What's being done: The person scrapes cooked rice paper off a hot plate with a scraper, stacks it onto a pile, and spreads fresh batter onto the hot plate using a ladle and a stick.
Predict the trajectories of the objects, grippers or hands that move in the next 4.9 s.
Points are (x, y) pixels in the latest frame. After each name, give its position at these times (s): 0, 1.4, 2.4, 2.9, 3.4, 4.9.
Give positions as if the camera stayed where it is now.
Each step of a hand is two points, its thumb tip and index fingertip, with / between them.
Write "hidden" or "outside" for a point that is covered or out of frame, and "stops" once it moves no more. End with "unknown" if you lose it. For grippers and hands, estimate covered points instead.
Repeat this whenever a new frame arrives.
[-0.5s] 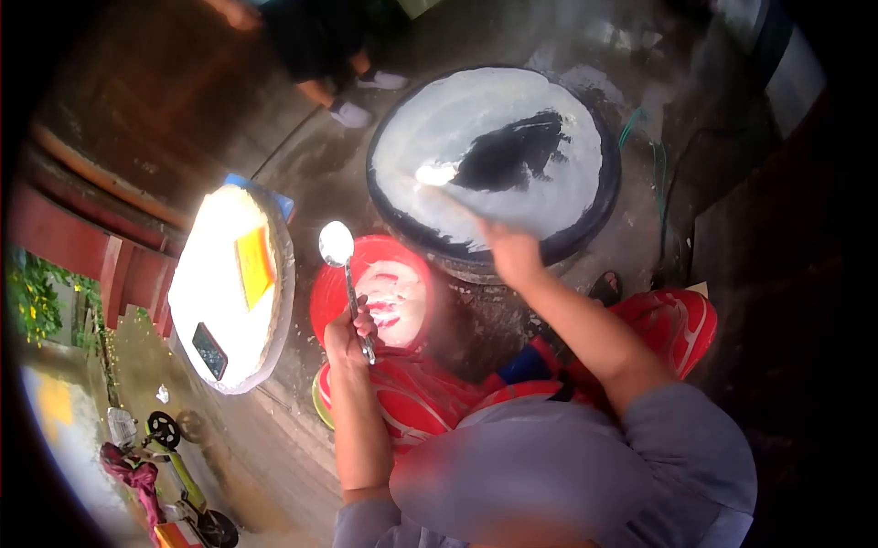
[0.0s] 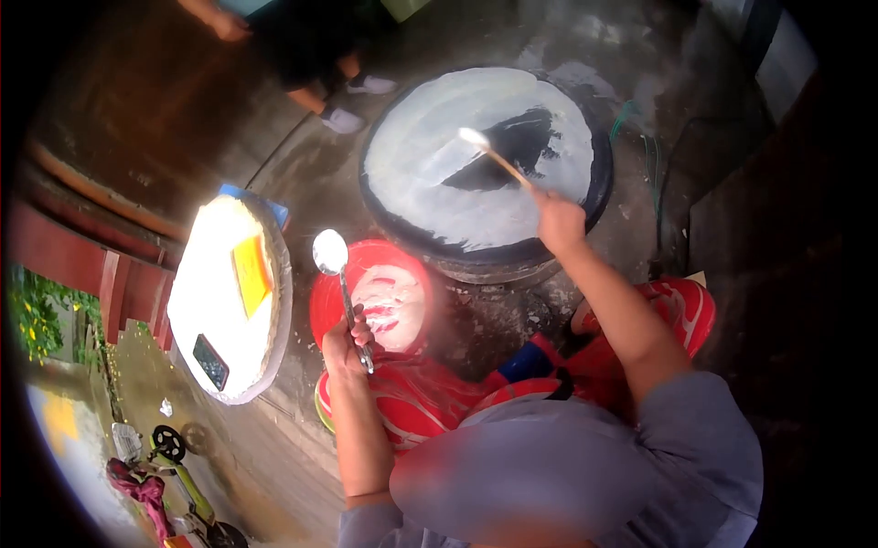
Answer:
metal ladle: (344, 292) (349, 286) (349, 289) (348, 290) (345, 292) (389, 286)
wooden spreading stick: (509, 167) (603, 158) (566, 141) (522, 192) (470, 223) (602, 203)
left hand: (343, 314)/(357, 305) (345, 306)/(360, 298) (346, 310)/(359, 302) (345, 312)/(359, 304) (344, 313)/(357, 305) (379, 317)/(399, 309)
right hand: (542, 216)/(533, 193) (608, 179)/(603, 171) (577, 178)/(569, 171) (557, 216)/(549, 207) (527, 263)/(513, 240) (623, 232)/(614, 221)

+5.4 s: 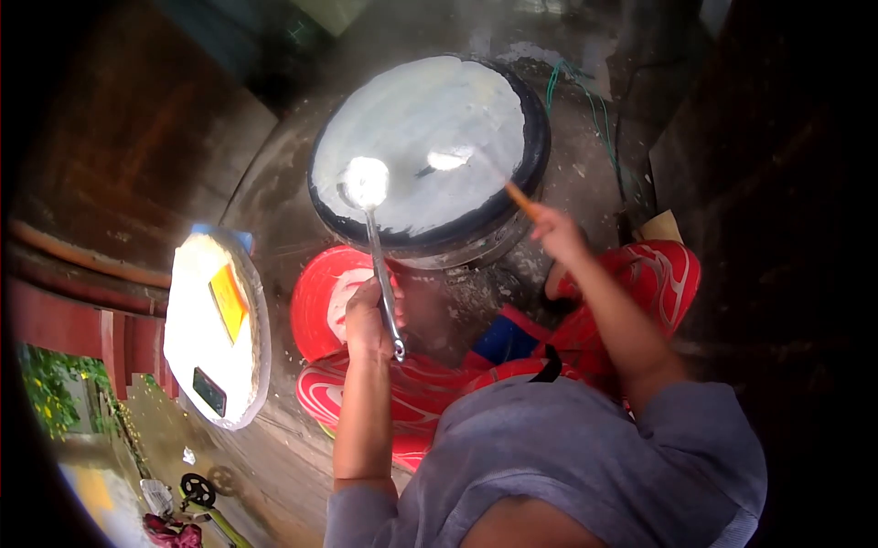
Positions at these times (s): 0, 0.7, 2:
metal ladle: (376, 249) (398, 229) (333, 322)
wooden spreading stick: (510, 188) (464, 207) (460, 193)
left hand: (375, 279)/(390, 277) (414, 263)/(422, 264) (332, 350)/(341, 346)
right hand: (541, 221)/(531, 206) (488, 249)/(481, 229) (498, 243)/(491, 208)

